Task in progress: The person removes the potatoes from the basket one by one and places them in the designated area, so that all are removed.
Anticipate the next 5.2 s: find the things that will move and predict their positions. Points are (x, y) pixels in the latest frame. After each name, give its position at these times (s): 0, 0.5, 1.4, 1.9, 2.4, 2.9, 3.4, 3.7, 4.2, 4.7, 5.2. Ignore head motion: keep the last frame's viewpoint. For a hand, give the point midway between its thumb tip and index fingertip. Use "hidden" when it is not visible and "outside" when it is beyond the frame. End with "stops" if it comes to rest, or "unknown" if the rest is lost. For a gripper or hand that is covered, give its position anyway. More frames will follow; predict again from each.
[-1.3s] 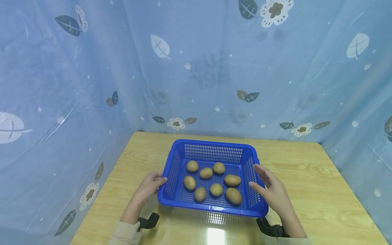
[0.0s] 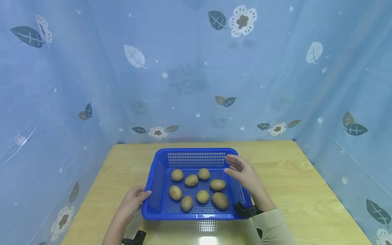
right hand: (228, 163) (221, 158) (215, 161) (217, 164) (217, 170) (216, 178) (216, 183) stops

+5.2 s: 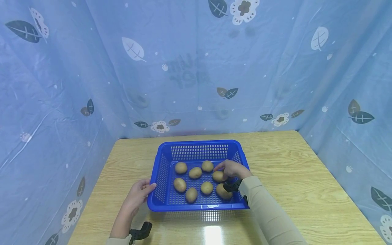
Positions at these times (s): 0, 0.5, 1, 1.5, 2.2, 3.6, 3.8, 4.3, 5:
oval brown potato: (219, 176) (219, 176) (219, 174) (218, 166) (218, 150) (244, 142) (250, 143) (259, 145) (262, 153)
right hand: (221, 177) (220, 177) (220, 175) (217, 167) (217, 149) (244, 140) (250, 141) (260, 143) (264, 152)

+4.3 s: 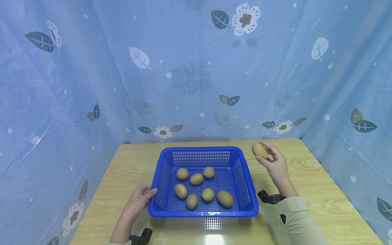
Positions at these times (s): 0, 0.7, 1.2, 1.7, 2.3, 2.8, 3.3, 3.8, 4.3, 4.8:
oval brown potato: (260, 151) (263, 160) (261, 166) stops
right hand: (261, 149) (266, 158) (263, 164) (261, 166) (260, 166) (260, 167) (260, 167) (261, 166) (262, 167) (264, 167)

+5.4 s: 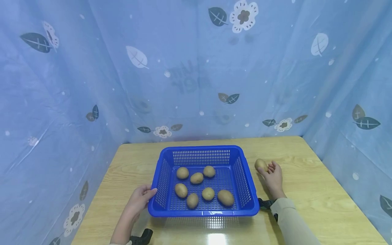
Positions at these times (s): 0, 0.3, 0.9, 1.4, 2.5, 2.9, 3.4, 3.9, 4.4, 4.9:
right hand: (269, 165) (270, 165) (278, 162) (277, 152) (256, 145) (246, 147) (231, 154) (225, 160) (221, 167) (220, 176)

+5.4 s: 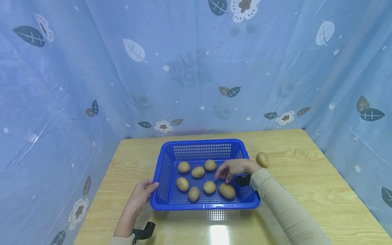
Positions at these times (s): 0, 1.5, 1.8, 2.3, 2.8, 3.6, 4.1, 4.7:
large brown potato: (227, 191) (227, 193) (227, 193) (227, 192) (226, 186) (219, 176) (216, 170) (216, 164)
right hand: (223, 182) (226, 193) (227, 193) (228, 193) (225, 187) (219, 177) (216, 170) (215, 163)

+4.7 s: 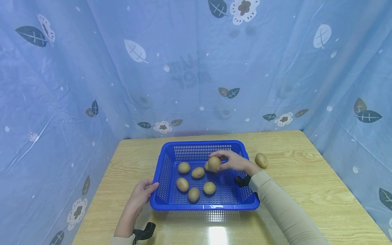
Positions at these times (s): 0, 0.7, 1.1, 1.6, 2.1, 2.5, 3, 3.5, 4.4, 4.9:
large brown potato: (215, 164) (218, 155) (221, 153) (227, 150) (234, 144) (243, 141) (256, 140) (268, 147) (276, 154) (276, 159)
right hand: (214, 164) (219, 153) (223, 151) (228, 148) (236, 141) (247, 138) (260, 137) (272, 143) (279, 150) (279, 155)

